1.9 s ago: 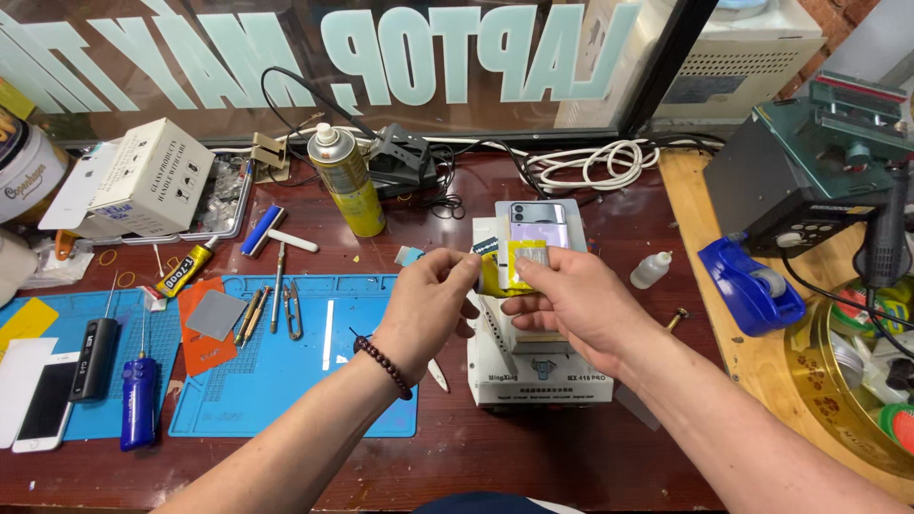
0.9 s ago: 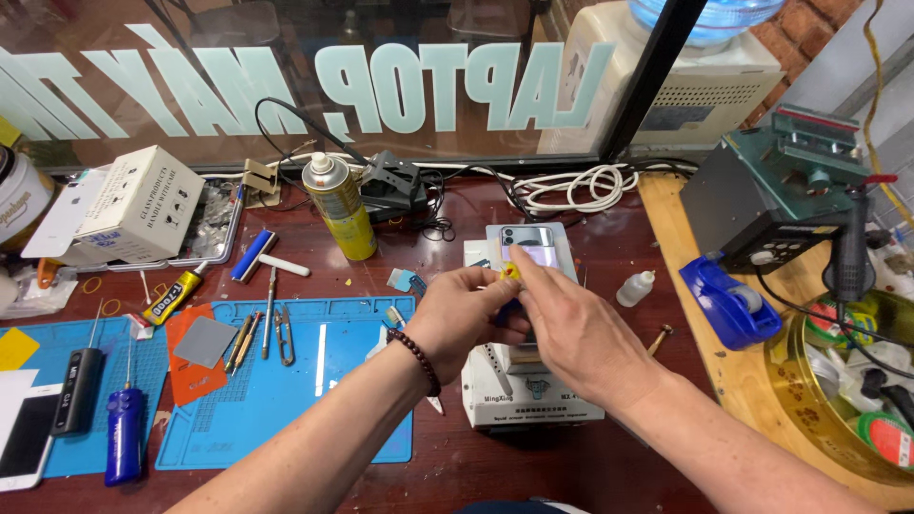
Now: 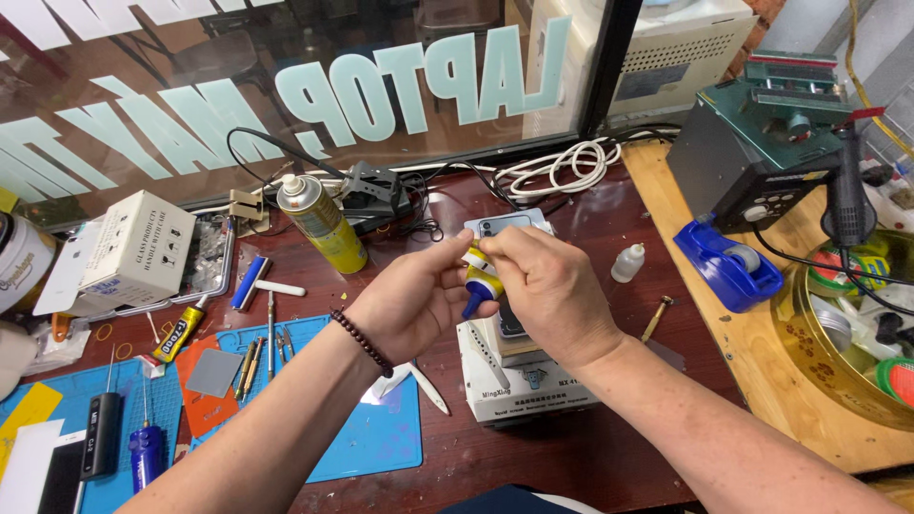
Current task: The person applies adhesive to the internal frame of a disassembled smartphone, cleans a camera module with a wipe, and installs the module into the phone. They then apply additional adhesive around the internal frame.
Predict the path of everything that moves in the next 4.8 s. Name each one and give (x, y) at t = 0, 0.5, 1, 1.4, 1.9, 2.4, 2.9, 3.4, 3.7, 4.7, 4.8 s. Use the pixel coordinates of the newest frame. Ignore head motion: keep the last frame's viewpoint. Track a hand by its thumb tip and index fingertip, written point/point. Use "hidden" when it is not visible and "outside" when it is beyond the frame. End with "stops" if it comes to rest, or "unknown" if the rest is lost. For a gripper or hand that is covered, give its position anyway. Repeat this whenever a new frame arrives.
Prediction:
yellow glue tube with blue nozzle: (481, 273) (507, 262) (531, 256) (521, 233) (473, 243) (462, 254) (468, 259) (536, 225) (579, 222) (594, 229) (597, 230)
small blue glue cap: (468, 310) (475, 285) (481, 264) (486, 245) (453, 254) (445, 263) (438, 273) hidden hidden hidden hidden
left hand: (463, 238)/(484, 254) (479, 270)/(477, 263) (495, 259)/(495, 261) (480, 222)/(491, 259) (454, 235)/(459, 266) (444, 255)/(456, 280) (429, 266)/(437, 282) (368, 339)/(365, 333) (385, 294)/(375, 278) (541, 243)/(508, 216) (540, 247)/(509, 220)
right hand: (490, 255)/(485, 246) (503, 261)/(496, 250) (526, 254)/(514, 245) (517, 236)/(516, 219) (475, 251)/(479, 232) (466, 263)/(464, 246) (462, 266)/(469, 254) (534, 222)/(531, 223) (576, 219)/(574, 215) (592, 224)/(590, 221) (595, 224)/(592, 222)

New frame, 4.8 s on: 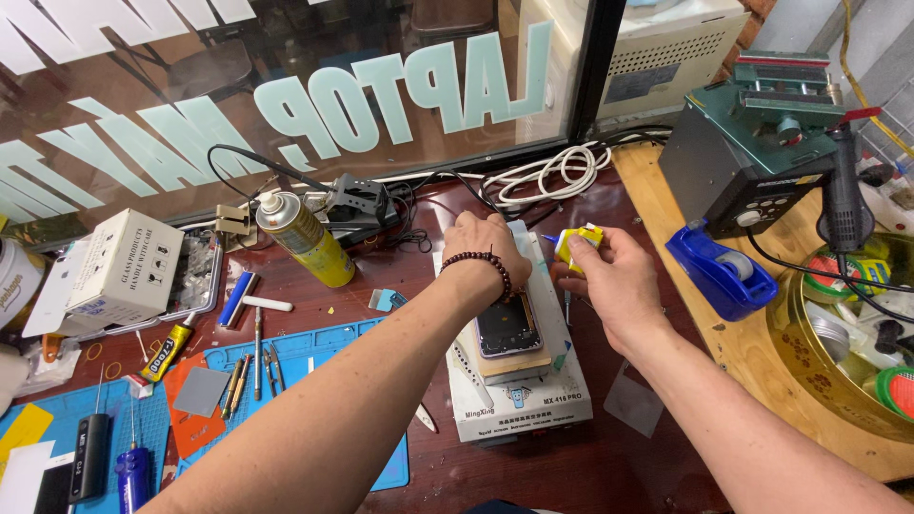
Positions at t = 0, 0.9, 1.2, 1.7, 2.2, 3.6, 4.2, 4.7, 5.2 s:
yellow glue tube with blue nozzle: (577, 244) (580, 244) (562, 217) (485, 203) (474, 209) (479, 210) (503, 205) (516, 206) (520, 212)
lilac phone back cover with black camera window: hidden (518, 245) (481, 253) (459, 248) (453, 250) (457, 249) stops
left hand: (521, 262)/(490, 234) (535, 266)/(487, 228) (507, 244)/(477, 215) (476, 242)/(457, 213) (469, 243)/(453, 219) (476, 245)/(455, 219) (477, 243)/(457, 219) (485, 238)/(458, 218) (490, 239)/(465, 218)
right hand: (575, 239)/(573, 236) (578, 240)/(577, 236) (556, 221)/(554, 212) (482, 206)/(486, 196) (475, 209)/(479, 200) (479, 210)/(480, 201) (497, 206)/(505, 198) (511, 208)/(521, 199) (517, 213)/(531, 208)

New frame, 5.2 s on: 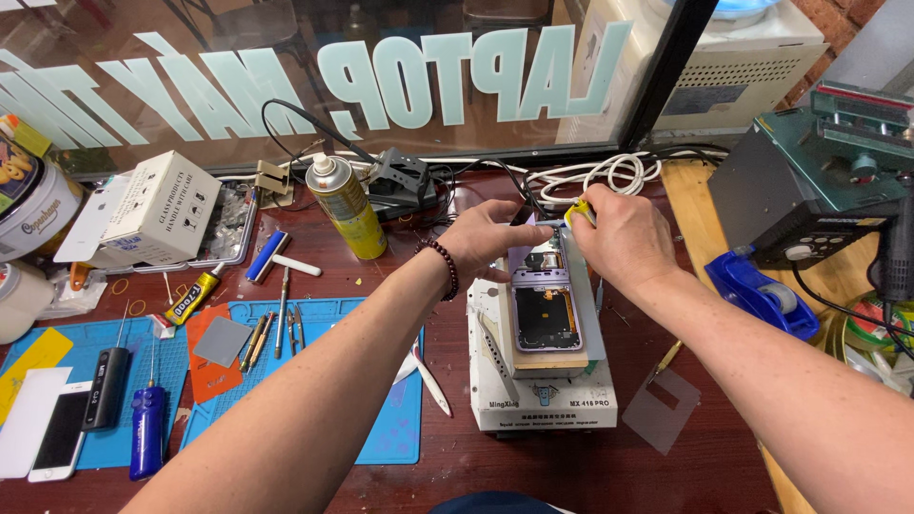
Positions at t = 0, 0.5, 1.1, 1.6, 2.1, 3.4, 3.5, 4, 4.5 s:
yellow glue tube with blue nozzle: (578, 214) (580, 230) (587, 249) (583, 244) (545, 248) (584, 248) (585, 249) (554, 227) (527, 225)
left hand: (547, 237)/(515, 212) (549, 236)/(524, 213) (550, 236)/(527, 215) (549, 234)/(521, 212) (542, 226)/(516, 208) (533, 223)/(507, 209) (532, 223)/(512, 212) (523, 195)/(522, 219) (520, 185)/(508, 213)
right hand: (575, 215)/(590, 212) (581, 232)/(594, 228) (586, 252)/(599, 249) (577, 251)/(585, 243) (544, 254)/(547, 239) (583, 252)/(580, 238) (585, 253)/(582, 238) (548, 227)/(559, 212) (523, 230)/(536, 224)

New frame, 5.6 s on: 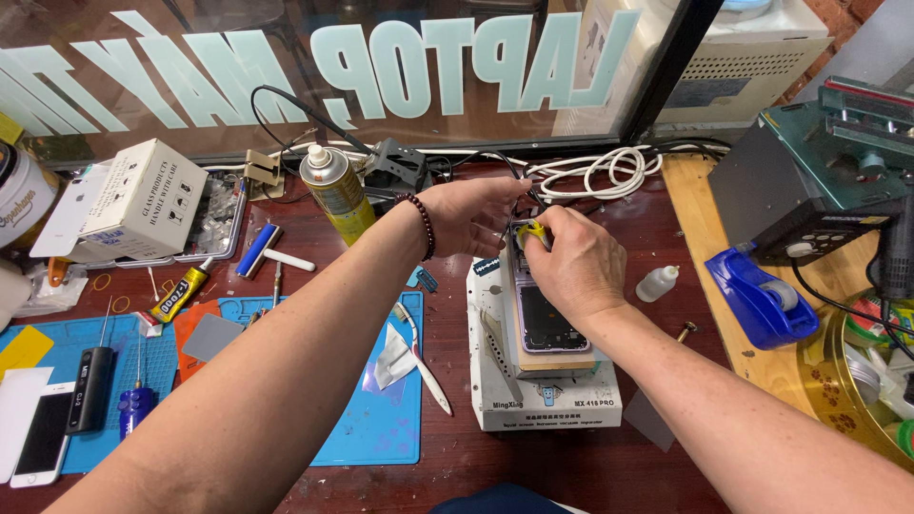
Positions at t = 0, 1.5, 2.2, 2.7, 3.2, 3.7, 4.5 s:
yellow glue tube with blue nozzle: (531, 233) (594, 211) (537, 194) (535, 195) (530, 190) (552, 192) (559, 197)
lilac phone back cover with black camera window: (513, 226) (514, 239) (528, 246) stops
left hand: (525, 183)/(515, 211) (537, 241)/(520, 208) (539, 276)/(503, 212) (537, 278)/(502, 212) (534, 277)/(504, 212) (536, 281)/(503, 211) (542, 282)/(508, 211)
right hand: (530, 236)/(541, 228) (584, 216)/(592, 207) (530, 200)/(538, 188) (531, 200)/(539, 187) (524, 195)/(529, 180) (546, 197)/(554, 183) (554, 200)/(561, 186)

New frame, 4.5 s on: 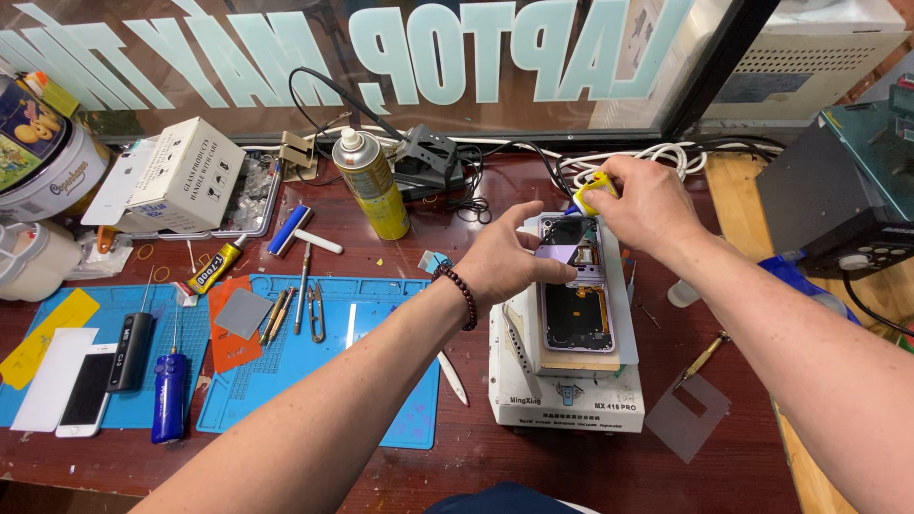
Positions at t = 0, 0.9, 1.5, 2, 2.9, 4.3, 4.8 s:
yellow glue tube with blue nozzle: (594, 193) (613, 191) (629, 215) (693, 245) (633, 250) (625, 256) (633, 266)
lilac phone back cover with black camera window: (560, 246) (562, 242) (565, 232) (594, 249) (602, 246) (573, 250) (571, 250)
left hand: (570, 281)/(539, 205) (574, 276)/(541, 203) (581, 258)/(536, 199) (608, 271)/(565, 213) (622, 274)/(576, 219) (549, 247)/(543, 228) (555, 250)/(539, 225)
right hand: (588, 196)/(597, 182) (606, 196)/(616, 183) (629, 219)/(643, 203) (720, 231)/(696, 231) (601, 236)/(602, 231) (597, 237)/(604, 235) (591, 250)/(603, 247)

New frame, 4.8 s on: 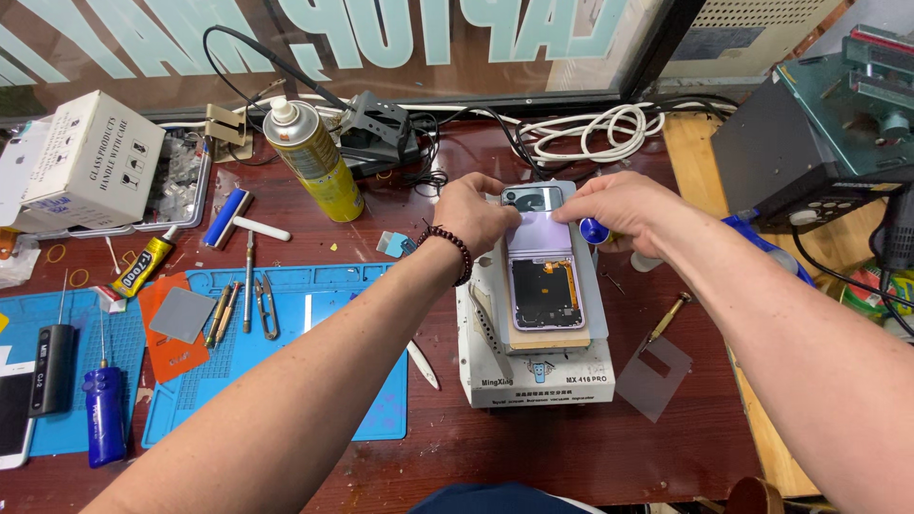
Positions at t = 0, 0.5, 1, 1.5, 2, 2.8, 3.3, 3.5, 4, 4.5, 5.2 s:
yellow glue tube with blue nozzle: (597, 231) (596, 232) (633, 250) (592, 249) (631, 238) (695, 275) (631, 231) (577, 226) (544, 224) (537, 225) (552, 225)
left hand: (518, 220)/(500, 194) (513, 224)/(494, 182) (521, 221)/(497, 187) (532, 223)/(498, 187) (525, 221)/(496, 189) (497, 268)/(477, 267) (512, 279)/(493, 277) stops
right hand: (555, 218)/(567, 213) (555, 217)/(568, 215) (601, 206)/(605, 223) (556, 222)/(572, 228) (636, 176)/(615, 210) (706, 265)/(685, 262) (618, 239)/(619, 227) (569, 232)/(580, 216) (535, 224)/(549, 210) (531, 224)/(549, 210) (547, 220)/(567, 212)

